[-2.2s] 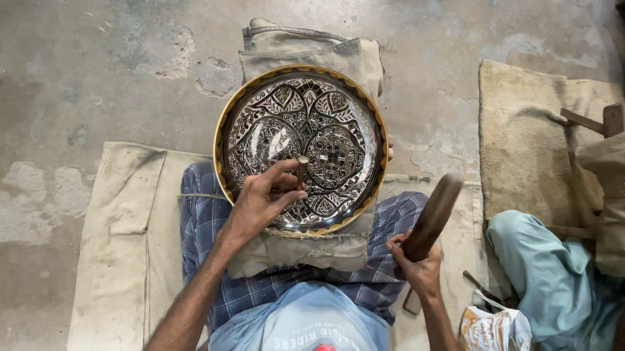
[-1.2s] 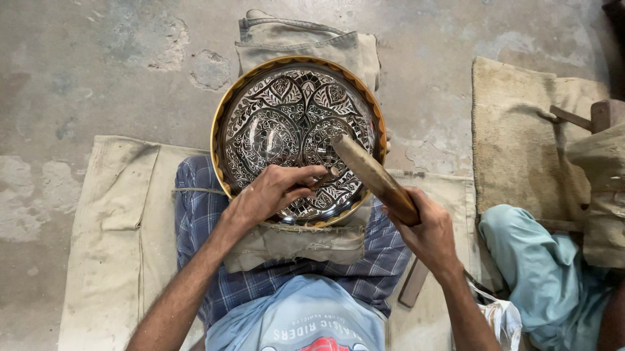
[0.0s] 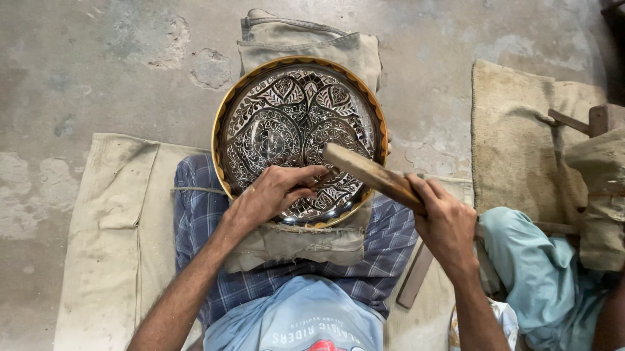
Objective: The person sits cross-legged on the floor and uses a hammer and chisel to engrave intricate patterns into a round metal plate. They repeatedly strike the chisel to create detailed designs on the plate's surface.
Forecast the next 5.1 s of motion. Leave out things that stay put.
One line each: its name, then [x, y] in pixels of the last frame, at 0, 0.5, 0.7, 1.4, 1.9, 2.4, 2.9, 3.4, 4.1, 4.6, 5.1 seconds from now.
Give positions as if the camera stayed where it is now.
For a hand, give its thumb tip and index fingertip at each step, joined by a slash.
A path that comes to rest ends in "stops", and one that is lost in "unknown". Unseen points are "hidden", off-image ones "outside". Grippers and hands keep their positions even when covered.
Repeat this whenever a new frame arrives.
wooden mallet stick: [389, 184] [389, 188] [392, 184] [402, 178] [394, 186] [387, 191] [388, 186] [392, 184] stops

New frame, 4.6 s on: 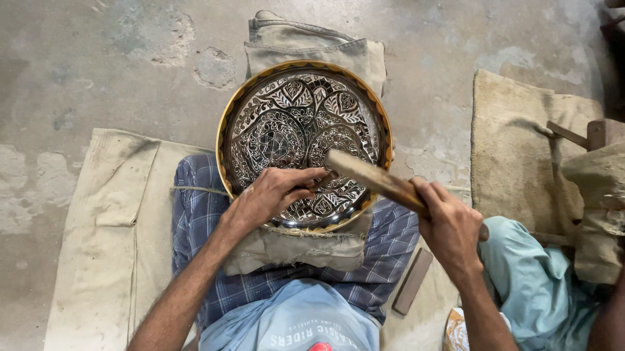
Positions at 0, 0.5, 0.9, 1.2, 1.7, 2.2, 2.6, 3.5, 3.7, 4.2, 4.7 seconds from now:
wooden mallet stick: [394, 189] [395, 186] [401, 187] [395, 188] [397, 187] [397, 186] [417, 173] [402, 179] stops

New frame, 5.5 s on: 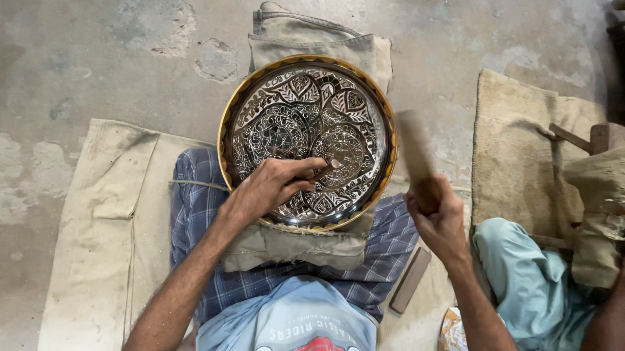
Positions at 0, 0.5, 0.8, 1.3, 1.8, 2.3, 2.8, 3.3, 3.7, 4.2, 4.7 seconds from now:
wooden mallet stick: [418, 166] [420, 168] [419, 165] [414, 171] [411, 170] [417, 164] [426, 161] [404, 169] [399, 182] [415, 159] [400, 162]
small metal chisel: [327, 169] [328, 169] [328, 170] [327, 169] [327, 168] [327, 168] [325, 167] [325, 167] [324, 165] [324, 163] [297, 159]
left hand: [314, 191]/[327, 162] [314, 190]/[327, 162] [312, 190]/[328, 164] [311, 189]/[327, 162] [312, 189]/[327, 162] [314, 188]/[327, 161] [314, 187]/[327, 161] [312, 188]/[325, 160] [312, 185]/[324, 156] [312, 184]/[324, 156] [300, 178]/[293, 148]
right hand: [408, 199]/[416, 181] [412, 199]/[421, 182] [414, 207]/[419, 179] [418, 206]/[417, 181] [419, 203]/[417, 178] [418, 202]/[422, 174] [419, 202]/[423, 174] [417, 198]/[422, 175] [421, 204]/[417, 178] [417, 197]/[420, 171] [411, 201]/[421, 165]

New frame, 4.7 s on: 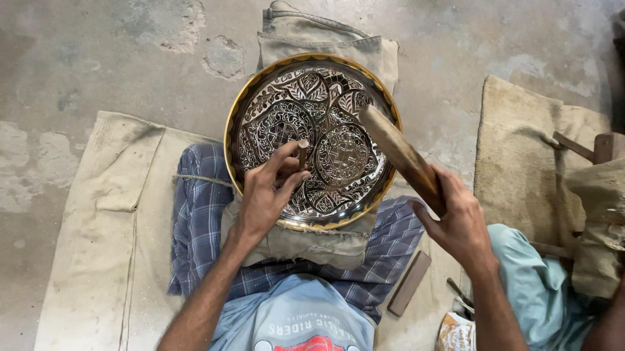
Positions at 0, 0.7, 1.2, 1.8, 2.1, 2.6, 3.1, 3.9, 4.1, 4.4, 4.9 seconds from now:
wooden mallet stick: [406, 162] [391, 151] [384, 144] [389, 141] [389, 135] [402, 153] [405, 154] [391, 145] [388, 134] [404, 154] [403, 156]
right hand: [416, 202]/[427, 166] [417, 181]/[411, 139] [415, 173]/[397, 136] [419, 175]/[408, 127] [419, 171]/[411, 127] [416, 172]/[397, 131] [422, 167]/[401, 130] [426, 170]/[403, 135] [420, 168]/[405, 126] [423, 172]/[404, 131] [425, 173]/[396, 133]

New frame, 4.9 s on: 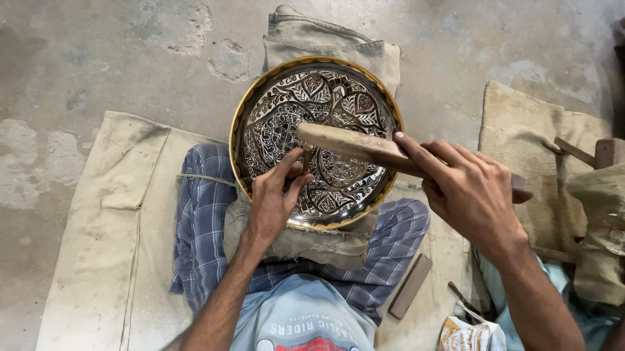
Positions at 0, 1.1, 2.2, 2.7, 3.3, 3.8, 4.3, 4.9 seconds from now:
wooden mallet stick: [406, 159] [409, 163] [411, 162] [411, 160] [410, 158] [411, 160] [409, 158] [399, 149]
small metal chisel: [307, 160] [225, 160] [287, 159] [301, 158] stops
left hand: [307, 176]/[305, 149] [242, 169]/[218, 147] [296, 177]/[288, 150] [308, 175]/[301, 148] stops

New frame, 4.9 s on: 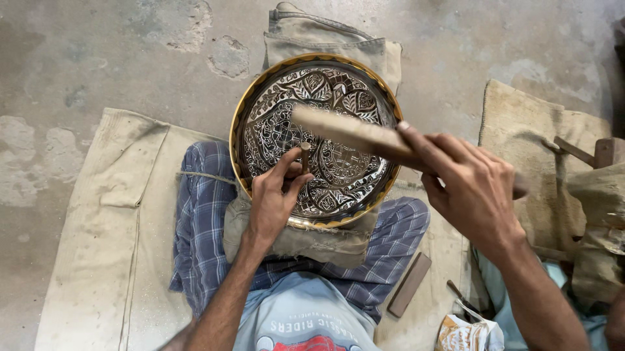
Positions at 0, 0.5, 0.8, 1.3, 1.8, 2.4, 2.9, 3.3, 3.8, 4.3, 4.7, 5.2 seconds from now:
wooden mallet stick: [400, 148] [403, 150] [396, 145] [396, 146] [396, 146] [391, 137] [392, 135] [407, 157] [406, 157] [402, 158] [391, 148] [390, 143]
right hand: [423, 171]/[408, 129] [426, 170]/[409, 130] [424, 174]/[410, 130] [422, 173]/[409, 132] [423, 172]/[408, 130] [420, 171]/[404, 132] [421, 172]/[411, 128] [422, 170]/[401, 137] stops

